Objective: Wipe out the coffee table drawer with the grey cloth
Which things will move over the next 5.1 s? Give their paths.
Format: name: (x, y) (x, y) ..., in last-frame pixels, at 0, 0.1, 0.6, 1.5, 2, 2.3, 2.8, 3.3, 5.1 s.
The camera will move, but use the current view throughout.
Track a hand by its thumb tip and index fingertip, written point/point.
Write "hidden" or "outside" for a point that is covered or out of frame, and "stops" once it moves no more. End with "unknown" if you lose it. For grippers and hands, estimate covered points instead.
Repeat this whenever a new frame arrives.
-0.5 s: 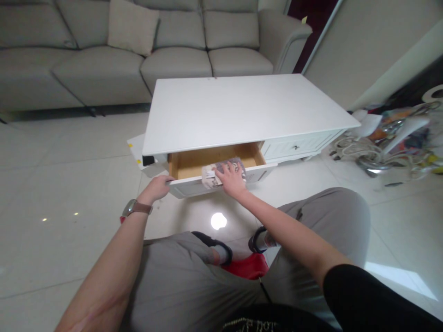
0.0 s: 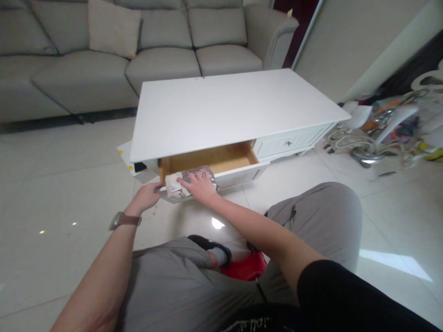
grey patterned cloth: (188, 182) (201, 179) (253, 166) (228, 173) (179, 186) (192, 182) (256, 166) (254, 167) hidden
left hand: (158, 195)/(167, 189) (157, 196)/(167, 189) (157, 196)/(169, 188) (161, 193)/(170, 186) (160, 177)/(163, 181) (161, 178)/(163, 179) (168, 185)/(169, 188) (169, 186)/(170, 190) (166, 180)/(168, 186)
right hand: (191, 188)/(180, 179) (205, 188)/(193, 176) (252, 173)/(250, 159) (231, 181)/(222, 168) (174, 190)/(166, 183) (195, 191)/(184, 181) (255, 173)/(250, 160) (254, 177)/(249, 162) unknown

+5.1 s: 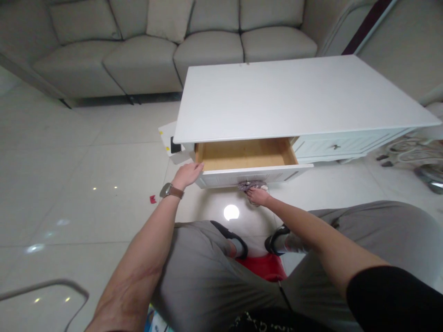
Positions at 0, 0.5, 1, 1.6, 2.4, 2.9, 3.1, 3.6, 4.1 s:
grey patterned cloth: hidden (198, 193) (223, 191) (210, 175) (189, 176) (230, 171) (249, 170) (299, 165) (241, 169)
left hand: (203, 164)/(202, 170) (203, 162)/(203, 171) (201, 159)/(202, 168) (168, 155)/(171, 155) (176, 152)/(179, 152) (200, 169)/(202, 169) (205, 170)/(206, 173) (207, 173)/(206, 169) (213, 174)/(211, 170)

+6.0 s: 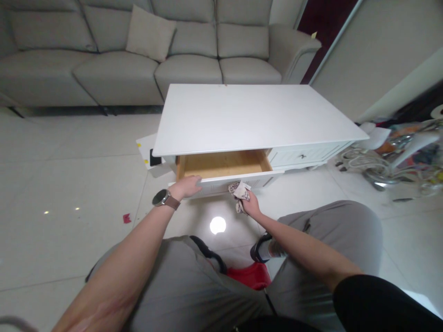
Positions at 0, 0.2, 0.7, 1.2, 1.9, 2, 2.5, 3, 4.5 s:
grey patterned cloth: (239, 195) (239, 199) (238, 193) (232, 188) (222, 181) (221, 180) (252, 119) (247, 130) (247, 130)
white drawer with wooden interior: (226, 172) (227, 171) (227, 171) (225, 170) (225, 170) (225, 170) (225, 170) (225, 170) (225, 162)
left hand: (201, 188)/(202, 183) (201, 188)/(202, 183) (201, 189)/(201, 183) (203, 184)/(205, 179) (220, 179)/(216, 171) (217, 176)/(214, 168) (207, 177)/(208, 174) (198, 187)/(200, 187) (194, 173)/(192, 167)
right hand: (242, 197)/(240, 190) (239, 199)/(236, 193) (241, 196)/(238, 187) (241, 184)/(234, 183) (230, 186)/(226, 180) (233, 184)/(228, 180) (261, 118)/(257, 117) (252, 151)/(256, 150) (259, 153)/(269, 142)

